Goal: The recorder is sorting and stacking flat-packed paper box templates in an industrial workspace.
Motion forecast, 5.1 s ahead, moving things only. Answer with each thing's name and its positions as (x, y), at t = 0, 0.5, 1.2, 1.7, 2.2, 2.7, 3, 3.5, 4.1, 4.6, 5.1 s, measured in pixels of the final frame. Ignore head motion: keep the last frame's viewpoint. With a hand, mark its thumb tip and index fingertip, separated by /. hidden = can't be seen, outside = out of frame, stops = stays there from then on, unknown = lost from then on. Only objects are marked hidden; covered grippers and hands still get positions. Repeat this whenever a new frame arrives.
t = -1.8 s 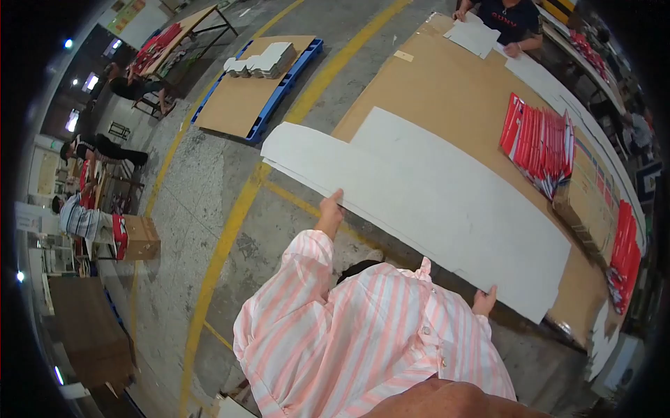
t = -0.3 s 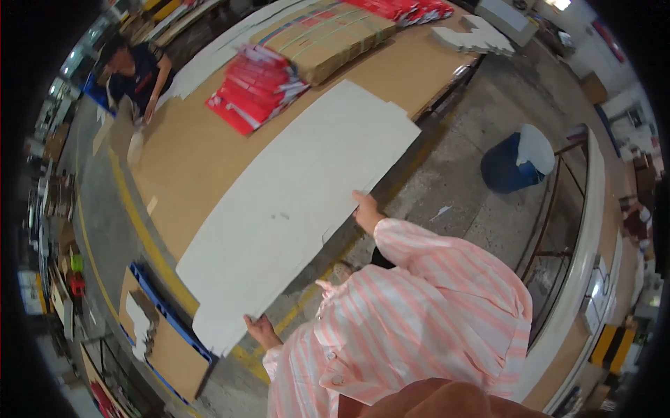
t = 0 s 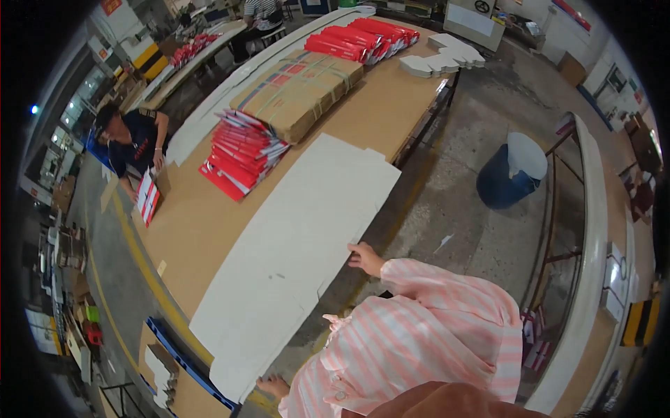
large white cardboard sheet: (293, 251) (313, 217) stops
stack of die-cut box templates: (444, 56) (444, 56) (444, 56) (444, 56) (452, 56) (446, 45) (443, 47) (429, 65) (435, 56) (450, 34) (456, 28)
left hand: (255, 375)/(262, 372) (304, 244)/(291, 236) (393, 112)/(391, 107) (398, 86)/(401, 88) (403, 84)/(405, 89) (408, 68)/(408, 76) (406, 72)/(405, 77) (404, 74)/(402, 78) (404, 71)/(402, 75) (403, 66)/(404, 70) (399, 84)/(400, 86)
right hand: (350, 245)/(351, 246) (432, 205)/(429, 209) (472, 167)/(467, 170) (483, 91)/(481, 95) (480, 74)/(480, 74) (471, 54)/(473, 59) (466, 52)/(469, 56) (454, 56)/(452, 55) (458, 39)/(453, 37) (472, 21)/(469, 21) (487, 8)/(483, 6)

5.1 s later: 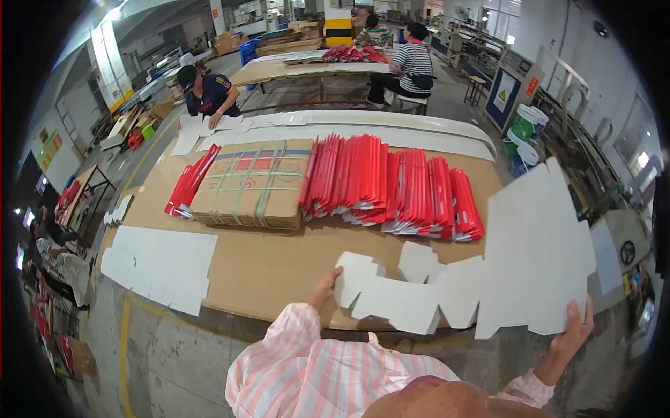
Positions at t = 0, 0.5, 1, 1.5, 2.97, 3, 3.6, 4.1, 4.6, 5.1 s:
stack of die-cut box templates: (461, 287) (313, 311) (308, 316) (316, 311) (345, 310) (349, 306) (340, 285) (351, 300) (349, 310) (351, 304)
left hand: (342, 268)/(347, 270) (222, 291)/(226, 290) (222, 293)/(218, 284) (213, 260)/(218, 257) (359, 280)/(361, 287) (366, 278)/(367, 287) (333, 263)/(331, 252) (354, 280)/(355, 271) (306, 295)/(297, 275) (302, 271)/(315, 271)
right hand: (575, 304)/(577, 290) (414, 327)/(419, 318) (411, 330)/(419, 320) (418, 331)/(421, 325) (391, 350)/(404, 342) (386, 348)/(401, 339) (432, 310)/(449, 292) (434, 301)/(437, 295) (431, 316)/(441, 306) (440, 309)/(444, 304)

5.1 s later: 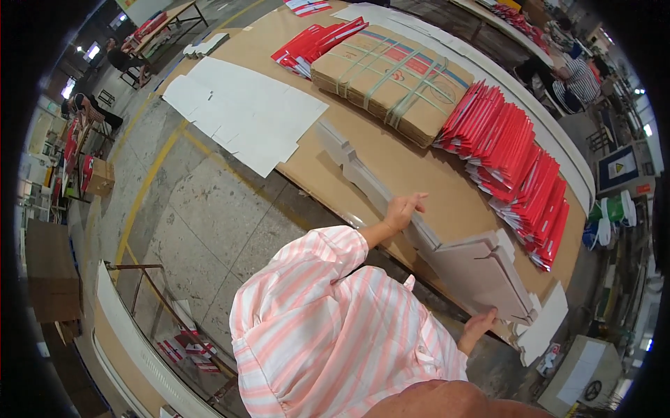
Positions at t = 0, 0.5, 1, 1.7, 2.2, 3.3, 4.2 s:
stack of die-cut box templates: (440, 256) (438, 246) (433, 251) (267, 237) (229, 206) (231, 144) (251, 143)
left hand: (416, 197)/(424, 203) (399, 211)/(400, 198) (385, 218)/(383, 206) (220, 256)/(221, 251) (198, 222)/(197, 220) (207, 127)/(205, 128) (234, 124)/(233, 127)
right hand: (494, 309)/(496, 306) (503, 303)/(501, 298) (505, 309)/(502, 303) (377, 180)/(369, 185) (319, 144)/(326, 147) (318, 142)/(333, 157) (334, 140)/(344, 155)

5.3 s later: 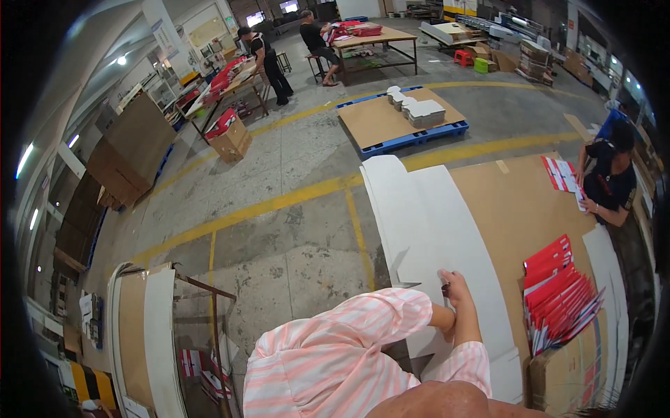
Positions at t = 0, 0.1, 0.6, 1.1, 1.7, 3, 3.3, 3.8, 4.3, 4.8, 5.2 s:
stack of die-cut box templates: (429, 340) (429, 337) (431, 305) (427, 315) (457, 341) (462, 350) (461, 357) (457, 355) (453, 345) (456, 349) (451, 351)
left hand: (453, 338)/(453, 332) (454, 339)/(456, 334) (439, 338)/(452, 338) (415, 256)/(416, 250) (410, 252)/(415, 257) (419, 239)/(425, 245) (421, 242)/(427, 251) (419, 248)/(423, 253) (418, 248)/(422, 252) (423, 257)/(427, 259) (427, 260)/(429, 263)
right hand: (442, 271)/(443, 273) (442, 273)/(444, 277) (446, 274)/(450, 279) (444, 277)/(447, 281) (460, 281)/(460, 280) (385, 411)/(383, 405) (398, 406)/(392, 403) outside outside outside/(152, 412) outside

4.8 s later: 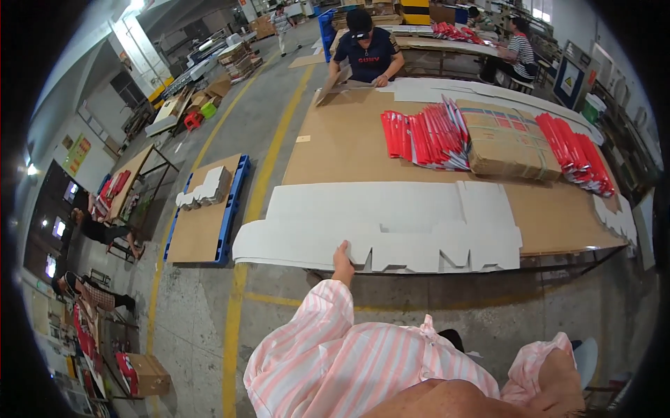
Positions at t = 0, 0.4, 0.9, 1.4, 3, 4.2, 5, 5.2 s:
stack of die-cut box templates: (440, 238) (441, 242) (443, 238) (445, 240) (475, 247) (478, 253) (446, 248) (461, 232)
left hand: (345, 242)/(348, 241) (351, 239)/(352, 240) (346, 239)/(347, 239) (351, 239)/(354, 239) (504, 250)/(499, 235) (510, 259)/(506, 243) (373, 241)/(364, 239) (461, 228)/(456, 209)

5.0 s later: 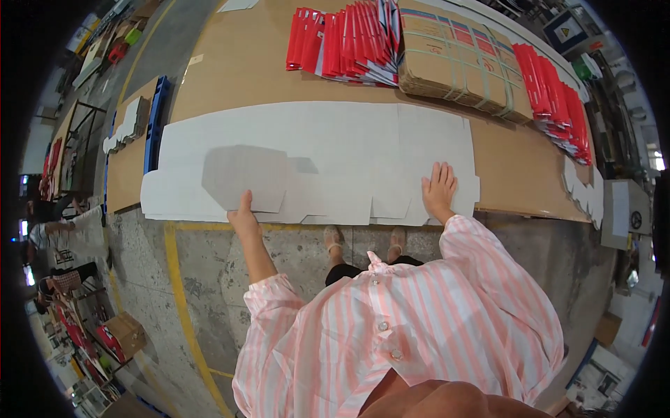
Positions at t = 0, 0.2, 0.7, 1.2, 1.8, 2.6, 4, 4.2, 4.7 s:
stack of die-cut box templates: (345, 188) (367, 169) (393, 156) (342, 186) (360, 180) (356, 186) (371, 188) stops
left hand: (245, 191)/(240, 185) (350, 181)/(343, 155) (389, 185)/(369, 158) (260, 209)/(260, 197) (309, 186)/(298, 182) (281, 199)/(279, 190) (295, 200)/(288, 194) (295, 201)/(287, 197) (297, 203)/(293, 203)
right hand: (426, 180)/(438, 164) (427, 180)/(439, 163) (437, 179)/(449, 165) (439, 176)/(450, 161) (422, 180)/(433, 161) (428, 181)/(439, 161) (440, 184)/(450, 164) unknown

